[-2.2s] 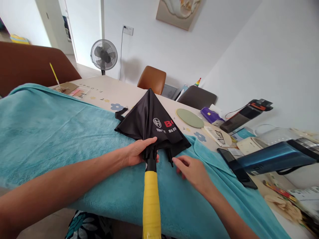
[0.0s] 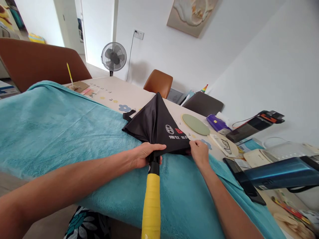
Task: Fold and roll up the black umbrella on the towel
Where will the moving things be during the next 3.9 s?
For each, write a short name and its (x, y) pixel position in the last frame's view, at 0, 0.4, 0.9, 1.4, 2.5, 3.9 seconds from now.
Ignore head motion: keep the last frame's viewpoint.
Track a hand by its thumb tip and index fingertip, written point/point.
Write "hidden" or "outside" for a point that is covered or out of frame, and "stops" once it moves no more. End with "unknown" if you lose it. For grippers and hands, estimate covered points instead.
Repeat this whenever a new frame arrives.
black umbrella with yellow handle: (155, 143) (156, 143) (155, 142) (157, 142) (157, 149) (175, 148)
left hand: (166, 147)/(160, 149) (164, 149)/(160, 151) (164, 149)/(159, 152) (169, 148)/(160, 156) (165, 143)/(158, 154) (144, 128)/(141, 132)
right hand: (191, 142)/(190, 146) (187, 144)/(187, 153) (156, 151)/(151, 156) (151, 157)/(152, 159) (149, 154)/(148, 157) (171, 149)/(171, 154)

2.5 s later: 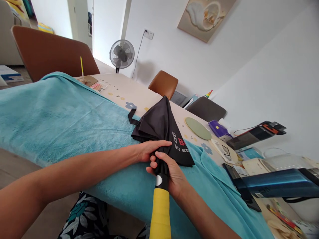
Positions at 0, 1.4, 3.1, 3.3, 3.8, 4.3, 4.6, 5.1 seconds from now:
black umbrella with yellow handle: (163, 147) (180, 149) (204, 155) (191, 154) (175, 150) (174, 149) (181, 152) (178, 150)
left hand: (171, 143)/(163, 153) (152, 126)/(149, 130) unknown
right hand: (156, 152)/(154, 154) (176, 149)/(175, 154) (195, 151)/(199, 158) (181, 154)/(182, 159) (168, 159)/(170, 159) (169, 159)/(170, 158) (170, 158)/(171, 159) (174, 152)/(173, 157)

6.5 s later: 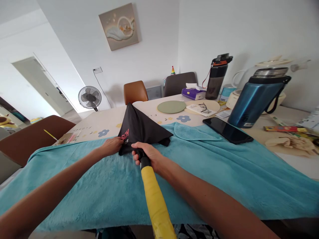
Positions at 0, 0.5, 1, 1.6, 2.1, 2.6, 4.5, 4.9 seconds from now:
right hand: (133, 146)/(134, 149) (134, 140)/(134, 147) (133, 150)/(135, 153) (129, 154)/(132, 155) (130, 156)/(130, 155) (129, 155)/(132, 156) (135, 147)/(135, 148) (137, 144)/(137, 146)

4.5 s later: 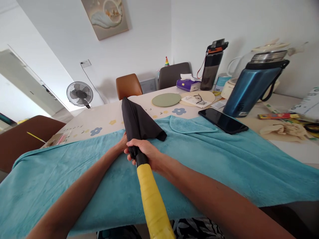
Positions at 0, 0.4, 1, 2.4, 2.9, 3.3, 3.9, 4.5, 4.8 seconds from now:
black umbrella with yellow handle: (135, 137) (137, 135) (133, 139) (133, 140) stops
right hand: (128, 144)/(128, 146) (131, 141)/(130, 143) (127, 149)/(129, 150) (126, 153)/(127, 151) (126, 154)/(127, 151) (125, 154)/(127, 152) stops

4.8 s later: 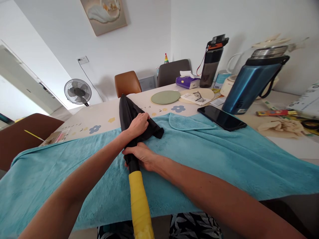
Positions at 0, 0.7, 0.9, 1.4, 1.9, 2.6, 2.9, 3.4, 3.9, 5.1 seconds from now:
left hand: (145, 121)/(149, 120) (146, 121)/(149, 122) (146, 121)/(149, 122) (147, 123)/(151, 125) (143, 120)/(146, 116) (147, 123)/(148, 118) (147, 123)/(148, 118) (151, 124)/(153, 123) (143, 119)/(143, 114) (131, 129)/(129, 123)

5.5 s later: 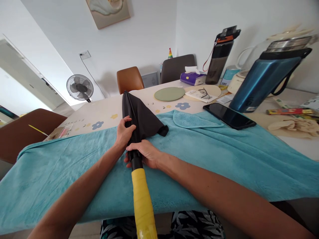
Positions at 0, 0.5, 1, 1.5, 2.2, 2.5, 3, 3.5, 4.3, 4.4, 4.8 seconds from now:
left hand: (133, 126)/(132, 120) (134, 125)/(134, 119) (139, 123)/(142, 120) (142, 124)/(146, 122) (146, 126)/(148, 127) (146, 125)/(147, 128) (147, 125)/(147, 128) (147, 125)/(148, 128) (146, 125)/(148, 127) (146, 125)/(148, 128) (146, 126)/(148, 123)

